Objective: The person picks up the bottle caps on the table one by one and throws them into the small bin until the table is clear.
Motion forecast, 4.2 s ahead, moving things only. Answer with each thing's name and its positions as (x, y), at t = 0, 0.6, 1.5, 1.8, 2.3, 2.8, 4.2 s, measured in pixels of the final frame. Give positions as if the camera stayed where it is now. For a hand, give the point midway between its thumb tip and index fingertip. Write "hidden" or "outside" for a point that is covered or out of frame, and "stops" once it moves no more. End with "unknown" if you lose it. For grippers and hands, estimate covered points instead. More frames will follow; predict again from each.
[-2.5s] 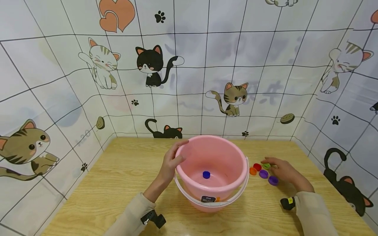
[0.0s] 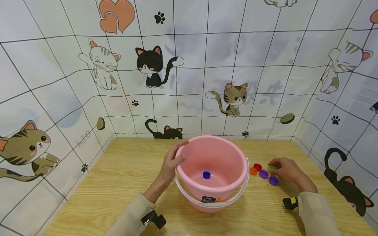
green bottle cap: (272, 169) (272, 167) (270, 163) (268, 163) (265, 162) (265, 161) (260, 160)
right hand: (273, 169) (273, 168) (270, 164) (269, 165) (265, 164) (265, 163) (259, 161)

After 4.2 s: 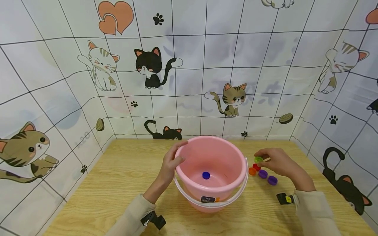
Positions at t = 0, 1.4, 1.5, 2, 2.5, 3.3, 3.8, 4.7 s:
green bottle cap: (259, 160) (258, 160) (258, 160) (257, 159) (255, 159) (251, 158) (246, 150) (240, 139)
right hand: (258, 161) (257, 161) (257, 160) (257, 160) (255, 160) (252, 159) (245, 152) (240, 141)

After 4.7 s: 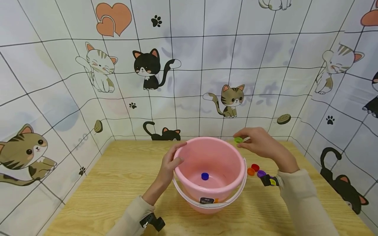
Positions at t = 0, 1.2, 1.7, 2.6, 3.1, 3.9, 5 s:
green bottle cap: (239, 140) (227, 134) (223, 131) (217, 133) (215, 133) stops
right hand: (238, 142) (227, 137) (223, 134) (216, 137) stops

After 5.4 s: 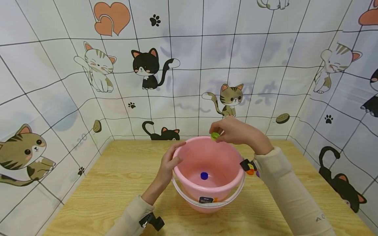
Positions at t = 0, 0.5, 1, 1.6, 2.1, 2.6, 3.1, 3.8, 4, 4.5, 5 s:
green bottle cap: (215, 136) (216, 134) (216, 133) (215, 134) (210, 148) hidden hidden hidden hidden hidden hidden
right hand: (216, 139) (217, 137) (216, 136) (216, 137) (214, 137) (225, 139) (243, 149) (259, 164) (261, 165) (262, 168) (265, 171)

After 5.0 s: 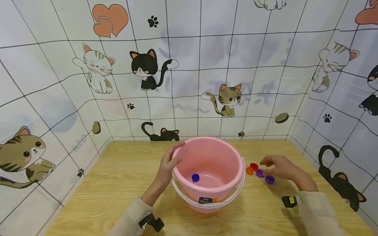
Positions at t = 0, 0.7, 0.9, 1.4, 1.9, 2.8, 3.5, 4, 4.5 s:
purple bottle cap: (269, 180) (269, 180) (269, 180) (269, 180) (269, 178) (269, 175) (269, 174) (270, 172) (270, 170)
right hand: (264, 170) (265, 173) (265, 173) (265, 174) (267, 176) (270, 175) (271, 175) (271, 172) (271, 172)

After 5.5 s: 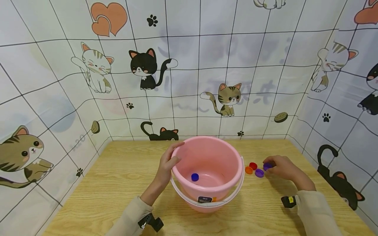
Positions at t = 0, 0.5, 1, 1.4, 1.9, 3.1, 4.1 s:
purple bottle cap: (268, 167) (267, 166) (266, 165) (265, 164) (265, 163) (261, 162) (257, 161)
right hand: (268, 168) (268, 167) (266, 166) (265, 166) (264, 165) (262, 164) (256, 163)

